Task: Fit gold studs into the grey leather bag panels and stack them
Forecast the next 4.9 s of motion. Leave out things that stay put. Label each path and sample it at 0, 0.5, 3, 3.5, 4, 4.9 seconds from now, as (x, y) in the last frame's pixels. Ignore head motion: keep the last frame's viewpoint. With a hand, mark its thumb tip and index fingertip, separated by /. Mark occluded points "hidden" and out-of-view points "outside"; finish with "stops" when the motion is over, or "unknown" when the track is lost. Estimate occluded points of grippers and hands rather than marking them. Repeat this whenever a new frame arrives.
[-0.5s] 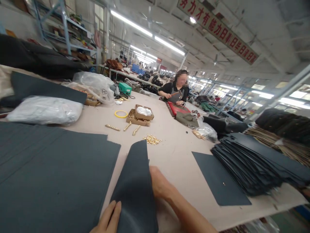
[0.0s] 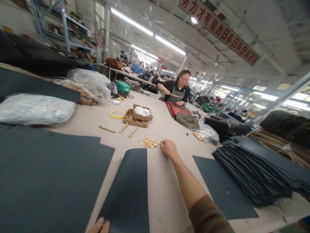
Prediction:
grey leather panel: (129, 210) (130, 210) hidden (166, 174) (221, 189) (221, 189)

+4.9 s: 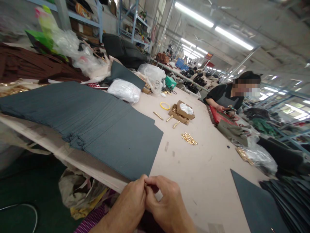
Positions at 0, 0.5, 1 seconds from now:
grey leather panel: (126, 142) (128, 149) (137, 173)
left hand: (148, 186)/(153, 192) (139, 187)/(141, 186) unknown
right hand: (150, 189)/(143, 184) (147, 168)/(143, 166) (153, 197)/(147, 204)

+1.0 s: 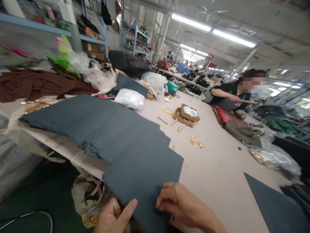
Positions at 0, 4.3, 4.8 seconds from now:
grey leather panel: (145, 178) (185, 161) (183, 173)
right hand: (162, 201)/(157, 208) (169, 186)/(170, 185) (192, 187)/(197, 167)

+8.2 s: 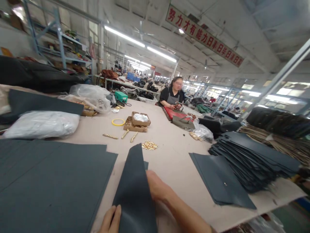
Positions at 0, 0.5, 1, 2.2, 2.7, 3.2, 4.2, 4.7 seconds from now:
grey leather panel: (135, 194) (135, 196) (136, 197) (125, 205) (133, 200) (211, 173) (199, 195) (199, 195)
grey leather panel: (58, 191) (58, 191) (58, 191) (58, 191) (58, 191) (58, 191) (58, 191) (51, 207)
right hand: (135, 187)/(137, 187) (157, 146)/(158, 145) (155, 147)/(154, 150) (116, 214)/(119, 217) (134, 193)/(138, 174) (223, 165)/(219, 156) outside (68, 221)/(62, 225)

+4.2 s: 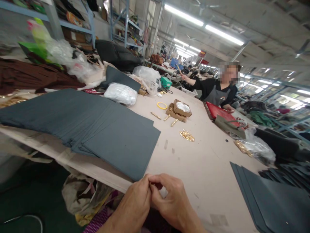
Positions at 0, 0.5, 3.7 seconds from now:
handful of gold studs: (141, 186) (121, 182) hidden
left hand: (152, 184)/(158, 187) (129, 177)/(133, 175) unknown
right hand: (155, 188)/(147, 184) (139, 159)/(135, 159) (191, 143)/(193, 142)

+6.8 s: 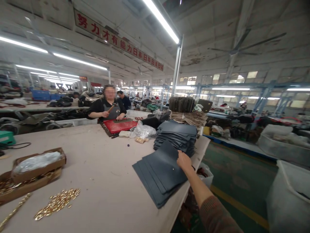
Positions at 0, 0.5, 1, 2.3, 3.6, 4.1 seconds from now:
grey leather panel: (167, 168) (164, 172) (157, 181) stops
right hand: (181, 158)/(178, 150) (175, 162)/(175, 159) (148, 177)/(148, 173) unknown

